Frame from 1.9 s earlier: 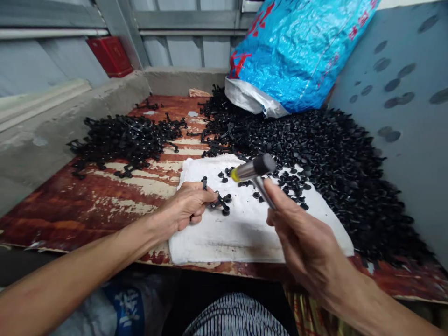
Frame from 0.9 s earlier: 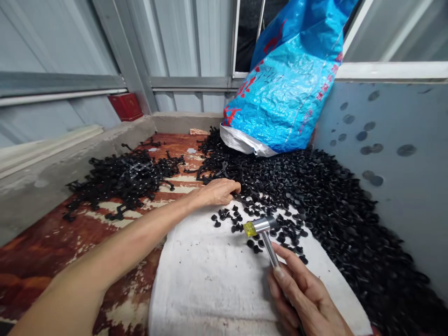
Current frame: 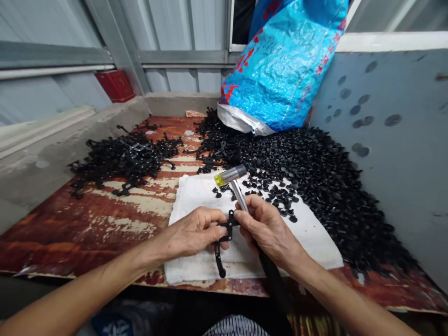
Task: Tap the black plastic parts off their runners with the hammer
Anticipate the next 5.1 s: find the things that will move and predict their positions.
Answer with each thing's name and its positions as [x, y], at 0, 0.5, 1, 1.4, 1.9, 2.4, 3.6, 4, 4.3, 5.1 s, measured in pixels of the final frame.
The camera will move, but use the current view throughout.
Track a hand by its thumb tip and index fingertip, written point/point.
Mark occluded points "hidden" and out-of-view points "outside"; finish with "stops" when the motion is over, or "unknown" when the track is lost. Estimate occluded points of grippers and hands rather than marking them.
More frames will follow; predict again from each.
hammer with yellow tip and black handle: [251, 224] [240, 209] [255, 225] [260, 233] [259, 233] [258, 232] [252, 200] [240, 214] [243, 212] [253, 226]
black plastic branched runner: [223, 238] [199, 209] [204, 209] [207, 211] [206, 211] [207, 212] [205, 209] [211, 216] [212, 200] [203, 189]
left hand: [237, 234]/[230, 239] [211, 199]/[200, 206] [215, 200]/[205, 205] [218, 202]/[209, 208] [216, 201]/[210, 209] [212, 201]/[210, 208] [216, 205]/[208, 209] [217, 210]/[210, 217] [209, 196]/[205, 198] [207, 189]/[201, 189]
right hand: [232, 208]/[238, 212] [225, 195]/[221, 191] [240, 208]/[236, 211] [246, 216]/[242, 222] [245, 217]/[244, 222] [246, 217]/[243, 223] [252, 212]/[232, 188] [224, 202]/[226, 203] [226, 192]/[228, 194] [239, 208]/[241, 218]

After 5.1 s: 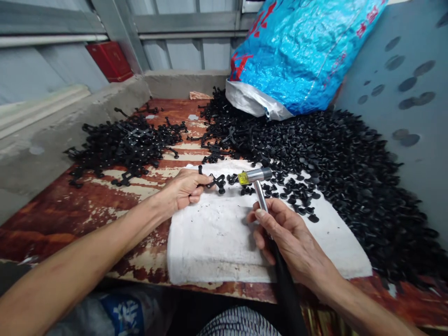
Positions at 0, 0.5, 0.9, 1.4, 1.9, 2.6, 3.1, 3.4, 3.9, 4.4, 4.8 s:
hammer with yellow tip and black handle: [270, 228] [267, 227] [256, 187] [252, 189] [270, 198] [304, 232] [300, 232] [296, 229] [284, 214] [284, 215] [269, 194]
black plastic branched runner: [209, 181] [209, 182] [210, 182] [208, 183] [210, 180] [223, 193] [222, 194] stops
left hand: [214, 181]/[207, 181] [212, 181]/[208, 181] [212, 181]/[208, 180] [211, 181]/[207, 183] [213, 175]/[209, 179] [231, 185]/[223, 191] [230, 185]/[221, 191] [230, 187]/[219, 191] [228, 184]/[217, 190] [229, 186]/[221, 192] [225, 185]/[215, 191]
right hand: [254, 207]/[254, 217] [254, 207]/[253, 217] [257, 191]/[238, 162] [253, 192]/[231, 165] [261, 193]/[245, 170] [294, 210]/[285, 193] [293, 211]/[283, 193] [286, 209]/[276, 192] [274, 202]/[263, 181] [276, 204]/[262, 181] [265, 190]/[247, 164]

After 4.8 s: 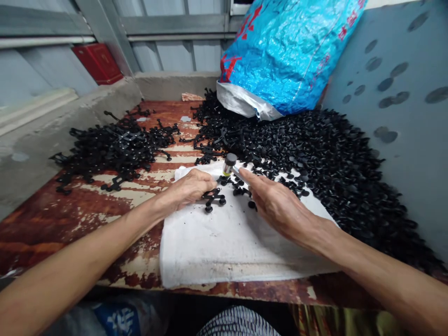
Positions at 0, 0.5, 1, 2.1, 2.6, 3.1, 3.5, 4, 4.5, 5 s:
hammer with yellow tip and black handle: [260, 194] [262, 207] [264, 224] [329, 267] [327, 264] [318, 241] [301, 224] [307, 216] [325, 242] [324, 244]
black plastic branched runner: [212, 195] [211, 196] [222, 231] [244, 219] [245, 218] [242, 217] [240, 216] [241, 218] stops
left hand: [217, 187]/[208, 192] [217, 187]/[209, 193] [232, 212]/[219, 222] [255, 215]/[245, 222] [255, 216]/[243, 223] [251, 215]/[244, 221] [248, 215]/[239, 222] [251, 217]/[238, 222] [255, 217]/[240, 221] [255, 215]/[244, 222]

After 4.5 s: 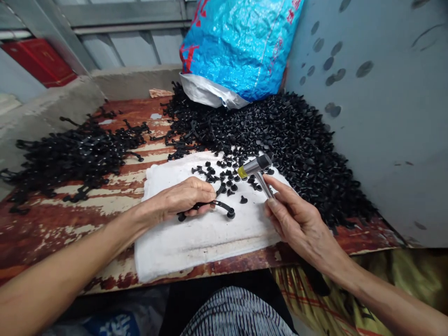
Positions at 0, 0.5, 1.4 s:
hammer with yellow tip and black handle: [280, 211] [280, 213] [267, 195]
right hand: [268, 201]/[260, 177] [269, 202]/[259, 179] [262, 203]/[239, 175]

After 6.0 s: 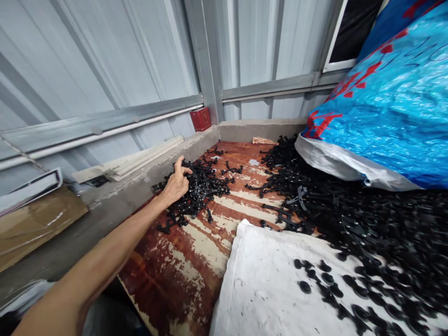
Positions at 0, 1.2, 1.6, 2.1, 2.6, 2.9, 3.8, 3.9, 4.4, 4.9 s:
left hand: [185, 178]/[183, 154] [241, 167]/[238, 163] unknown

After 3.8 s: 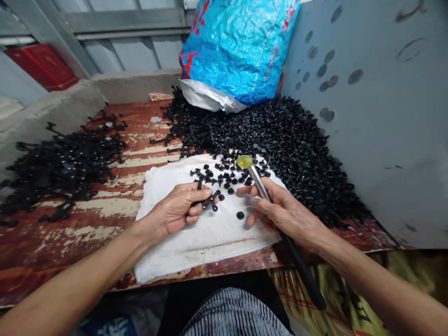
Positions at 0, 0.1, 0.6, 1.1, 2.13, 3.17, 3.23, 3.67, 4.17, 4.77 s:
hammer with yellow tip and black handle: [273, 217] [279, 220] [287, 233] [286, 231] [286, 231] [277, 204] [255, 208] [262, 205] [293, 211] [289, 212]
black plastic branched runner: [209, 199] [209, 199] [209, 200] [208, 198] [208, 198] [207, 199] [207, 198] [208, 200] [211, 185] [211, 181]
left hand: [212, 194]/[210, 194] [214, 193]/[210, 194] [210, 196]/[211, 196] [208, 195]/[210, 196] [207, 194]/[208, 195] [208, 194]/[207, 197] [207, 194]/[206, 196] [210, 195]/[210, 199] [220, 182]/[216, 178] [219, 178]/[213, 176]
right hand: [251, 200]/[249, 197] [254, 204]/[253, 201] [262, 212]/[264, 210] [261, 211]/[265, 210] [262, 212]/[266, 211] [275, 209]/[255, 175] [268, 213]/[243, 185] [265, 216]/[238, 190] [286, 203]/[272, 179] [282, 205]/[270, 184]

